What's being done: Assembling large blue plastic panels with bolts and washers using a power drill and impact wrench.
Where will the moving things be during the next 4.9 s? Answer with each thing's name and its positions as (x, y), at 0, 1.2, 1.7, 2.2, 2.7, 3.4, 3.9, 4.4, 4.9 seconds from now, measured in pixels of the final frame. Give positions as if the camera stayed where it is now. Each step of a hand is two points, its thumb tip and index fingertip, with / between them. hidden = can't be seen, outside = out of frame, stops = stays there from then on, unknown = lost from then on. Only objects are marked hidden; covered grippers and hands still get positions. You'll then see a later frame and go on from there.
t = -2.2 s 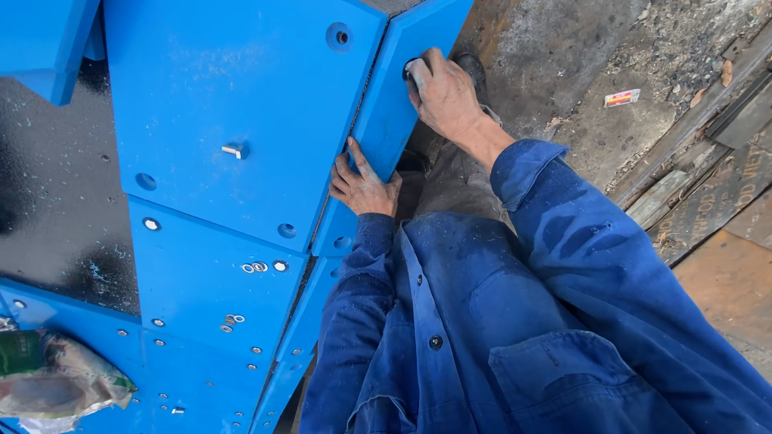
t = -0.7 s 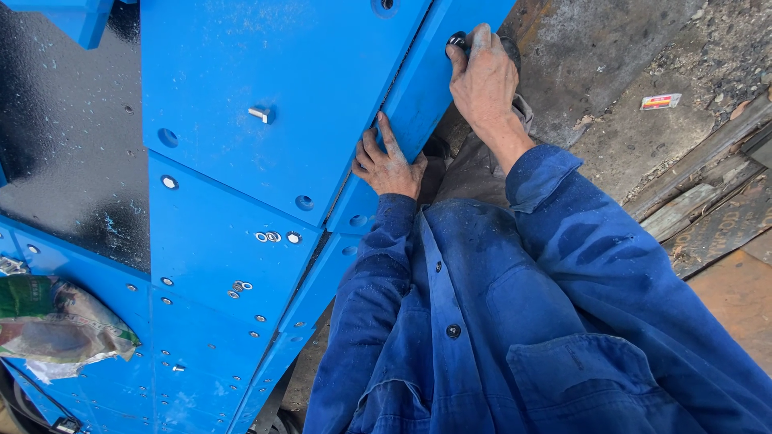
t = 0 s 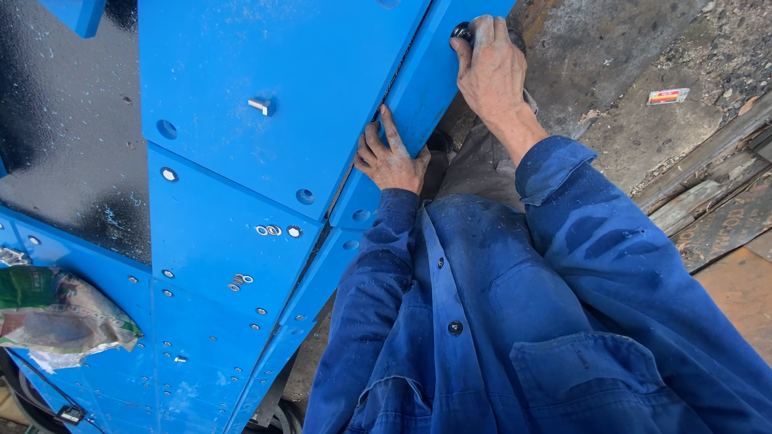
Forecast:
long blue plastic edge panel with angled end: (413, 96) (429, 91) (435, 90) (449, 89) (438, 104) (392, 191) stops
steel hex bolt: (462, 34) (455, 39) (460, 39) (464, 44) (460, 62) (461, 64) (461, 64) hidden hidden
steel hex bolt: (259, 106) (259, 106) (259, 106) (259, 106) hidden hidden (326, 244) (414, 261) (447, 300)
flat steel washer: (277, 231) (277, 231) (277, 231) (277, 231) (277, 231) (273, 230) (338, 227) (412, 244) (444, 282)
left hand: (429, 151)/(381, 109) (430, 151)/(384, 111) (432, 150)/(387, 114) (410, 196)/(366, 171) (313, 234)/(286, 243) (276, 232)/(274, 230) (324, 234)/(338, 229) (402, 245)/(412, 245) (438, 272)/(446, 270)
right hand: (457, 45)/(469, 28) (457, 49)/(462, 30) (459, 48)/(470, 31) (459, 45)/(479, 31) (454, 43)/(473, 26) (300, 97)/(309, 101) (339, 243)/(332, 231) (425, 266)/(419, 251) (454, 304)/(442, 284)

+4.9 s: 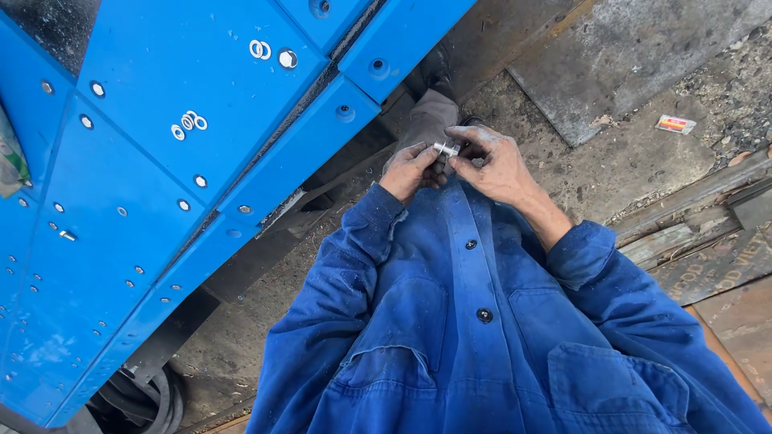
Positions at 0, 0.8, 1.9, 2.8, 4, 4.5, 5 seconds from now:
narrow blue plastic edge panel: (296, 151) (296, 151) (296, 151) (296, 151) (296, 151) (296, 151) (277, 149)
steel hex bolt: (448, 149) (415, 98) (364, 62) (369, 59) (361, 59) (367, 56) (370, 62)
flat steel washer: (443, 148) (419, 102) (365, 63) (369, 59) hidden hidden (370, 61)
left hand: (435, 146)/(443, 153) (393, 93)/(341, 59) (395, 87)/(340, 60) (393, 87)/(342, 60) (390, 81)/(338, 56) (392, 86)/(341, 59) (364, 104)/(297, 85)
right hand: (453, 161)/(448, 130) (417, 111)/(422, 96) (376, 69)/(365, 57) (375, 68)/(373, 53) (366, 67)/(363, 50) (370, 62)/(366, 44) (382, 78)/(397, 66)

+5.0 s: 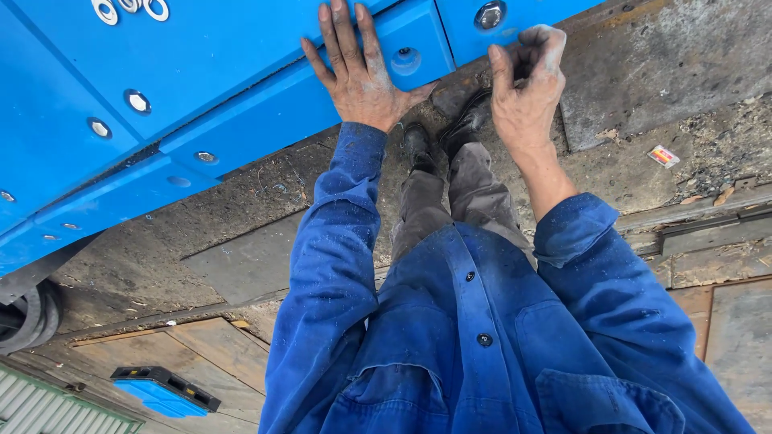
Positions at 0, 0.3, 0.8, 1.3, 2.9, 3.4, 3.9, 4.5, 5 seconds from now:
narrow blue plastic edge panel: (296, 106) (299, 111) (297, 114) (279, 116) (284, 116) (316, 114) (309, 116) (303, 118) (298, 116)
flat steel washer: outside outside outside outside outside hidden hidden (415, 63) (405, 67)
left hand: (445, 79)/(362, 18) (440, 81)/(369, 20) (439, 80)/(370, 23) (399, 89)/(340, 28) (408, 109)/(366, 19) (434, 116)/(421, 46) (434, 115)/(423, 42) (409, 120)/(377, 27) (415, 116)/(367, 26)
right hand: (489, 52)/(520, 42) (443, 93)/(461, 78) (453, 102)/(466, 86) (432, 70)/(425, 77) outside unknown

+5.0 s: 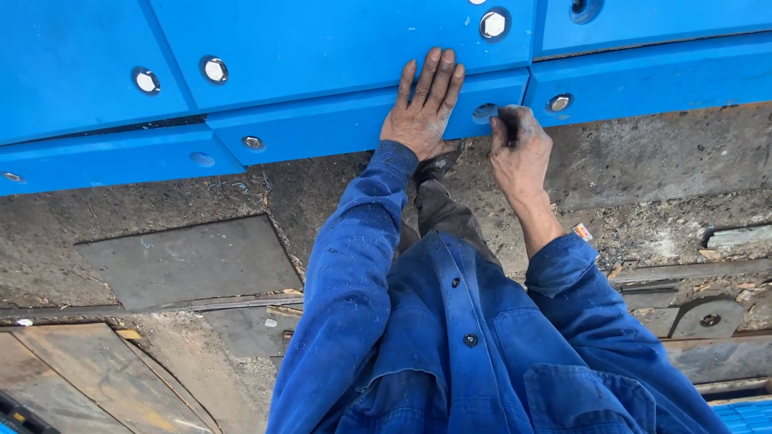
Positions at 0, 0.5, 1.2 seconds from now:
narrow blue plastic edge panel: (362, 123) (345, 129) (321, 116)
left hand: (458, 153)/(463, 71) (427, 145)/(420, 95) outside
right hand: (494, 121)/(505, 114) (372, 23)/outside outside

